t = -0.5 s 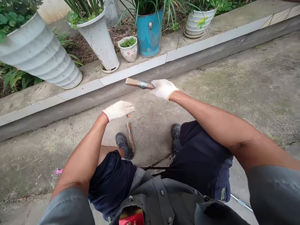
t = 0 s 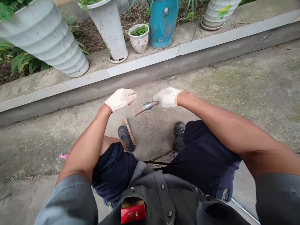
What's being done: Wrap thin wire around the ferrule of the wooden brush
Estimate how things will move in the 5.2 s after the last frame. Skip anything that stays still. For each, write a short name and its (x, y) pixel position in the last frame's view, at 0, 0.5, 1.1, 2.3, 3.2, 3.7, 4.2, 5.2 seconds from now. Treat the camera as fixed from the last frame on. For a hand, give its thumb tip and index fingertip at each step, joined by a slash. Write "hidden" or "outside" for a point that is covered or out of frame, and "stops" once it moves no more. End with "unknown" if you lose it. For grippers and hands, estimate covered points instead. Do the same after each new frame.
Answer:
wooden brush handle with silver wire coil: (147, 107) (155, 65) (153, 116) (150, 119) (153, 105) (151, 70) (157, 96) (159, 83)
left hand: (136, 97)/(134, 102) (139, 98)/(137, 106) (137, 100)/(132, 107) (135, 99)/(133, 105) (136, 99)/(134, 106) (141, 98)/(140, 105) (139, 99)/(136, 106) (137, 99)/(136, 104)
right hand: (161, 105)/(160, 104) (159, 84)/(161, 83) (168, 113)/(167, 112) (161, 114)/(166, 114) (168, 105)/(169, 103) (154, 91)/(155, 87) (173, 99)/(173, 97) (173, 90)/(173, 87)

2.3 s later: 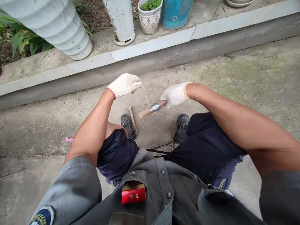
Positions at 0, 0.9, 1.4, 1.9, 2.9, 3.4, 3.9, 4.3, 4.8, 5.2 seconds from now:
wooden brush handle with silver wire coil: (154, 108) (158, 94) (160, 52) (164, 84) (166, 69) (155, 104) (151, 108) (154, 109) (156, 111) (156, 74)
left hand: (140, 86)/(137, 92) (141, 86)/(138, 93) (146, 84)/(145, 92) (144, 86)/(141, 93) (142, 85)/(141, 91) (142, 84)/(138, 91) (146, 92)/(142, 97) (151, 99)/(148, 104) (152, 100)/(148, 105) (153, 94)/(153, 99)
right hand: (166, 103)/(171, 104) (174, 94)/(175, 93) (162, 77)/(163, 73) (180, 88)/(180, 86) (181, 78)/(181, 75) (172, 104)/(171, 103) (163, 110)/(166, 107) unknown

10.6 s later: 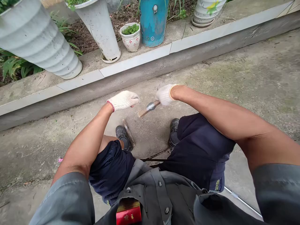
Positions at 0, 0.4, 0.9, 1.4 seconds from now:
wooden brush handle with silver wire coil: (150, 108) (144, 83) stops
right hand: (162, 105)/(162, 103) (152, 94)/(154, 95) unknown

